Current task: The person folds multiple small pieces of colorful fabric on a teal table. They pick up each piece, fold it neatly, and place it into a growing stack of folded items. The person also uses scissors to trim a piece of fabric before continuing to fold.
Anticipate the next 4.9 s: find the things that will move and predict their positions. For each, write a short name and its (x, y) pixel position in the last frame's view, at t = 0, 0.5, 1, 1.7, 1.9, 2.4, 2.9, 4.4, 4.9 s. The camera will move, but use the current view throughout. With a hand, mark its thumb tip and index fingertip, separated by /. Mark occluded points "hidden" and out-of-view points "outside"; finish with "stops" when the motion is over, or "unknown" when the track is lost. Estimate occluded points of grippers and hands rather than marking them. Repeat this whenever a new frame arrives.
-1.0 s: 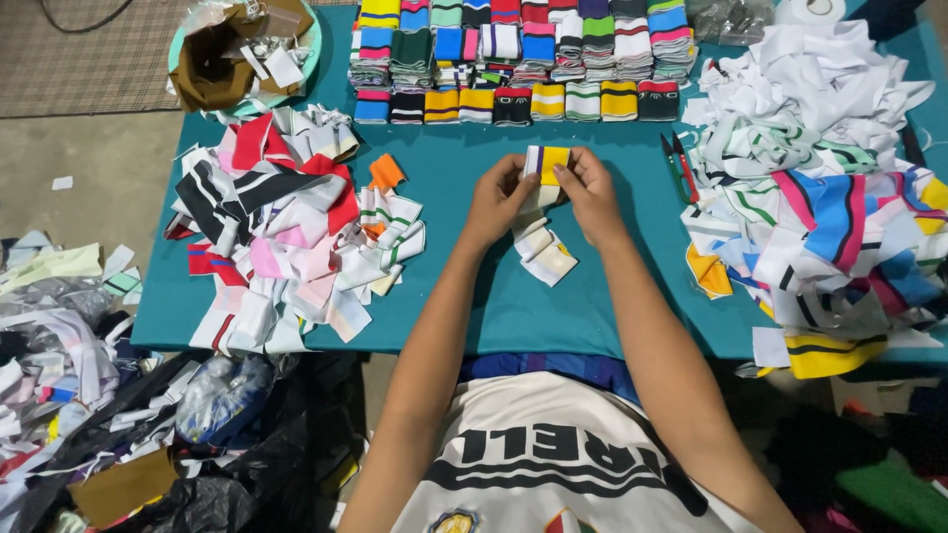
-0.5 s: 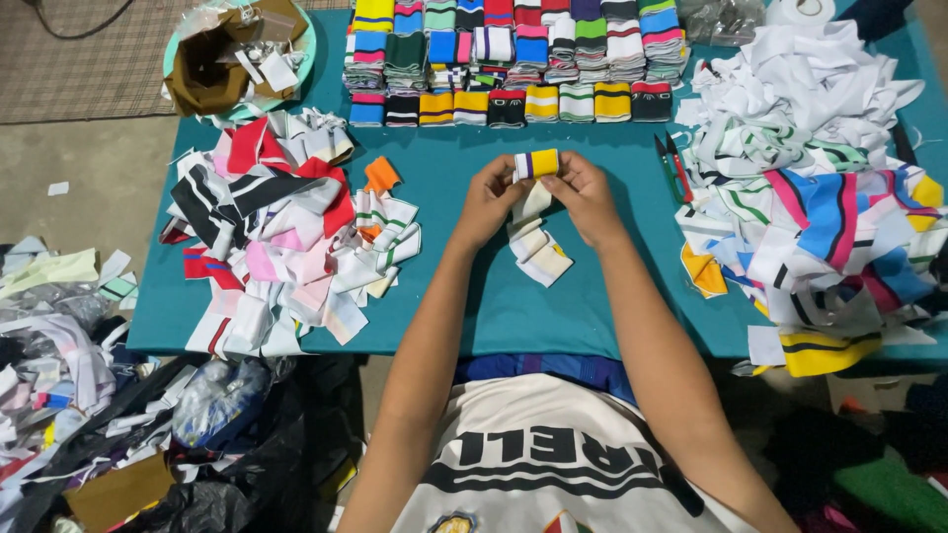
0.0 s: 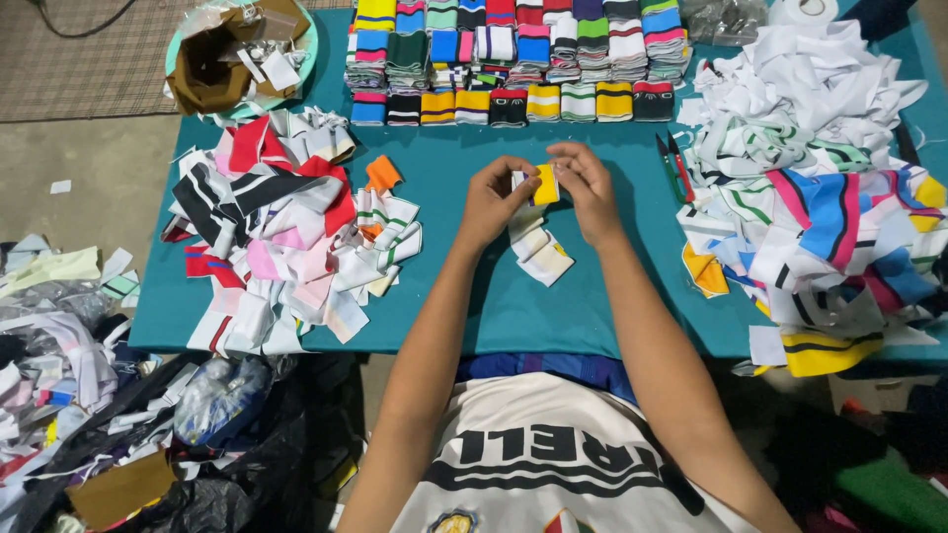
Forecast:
left hand: (537, 182)/(536, 169) (531, 167)/(536, 173) (539, 172)/(538, 173) (528, 166)/(533, 176) stops
right hand: (560, 166)/(547, 153) (545, 170)/(540, 169) (544, 172)/(541, 173) (543, 166)/(549, 187) (544, 162)/(542, 159) (542, 167)/(537, 168) (540, 175)/(534, 171) (538, 170)/(538, 168) (541, 167)/(537, 162)

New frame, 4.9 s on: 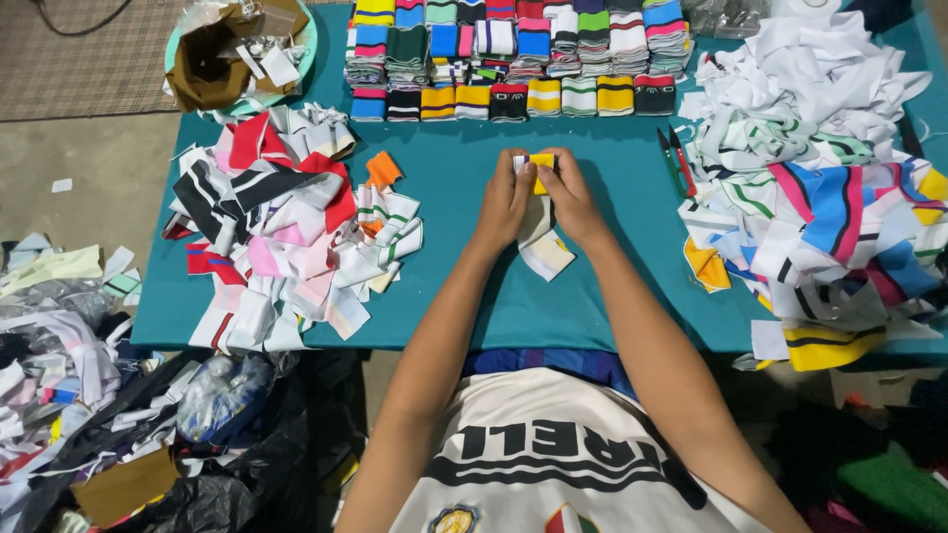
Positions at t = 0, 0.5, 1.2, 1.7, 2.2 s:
right hand: (539, 162)/(535, 158) (534, 168)/(531, 167) (546, 166)/(543, 158) (567, 162)/(553, 159) (547, 162)/(543, 162)

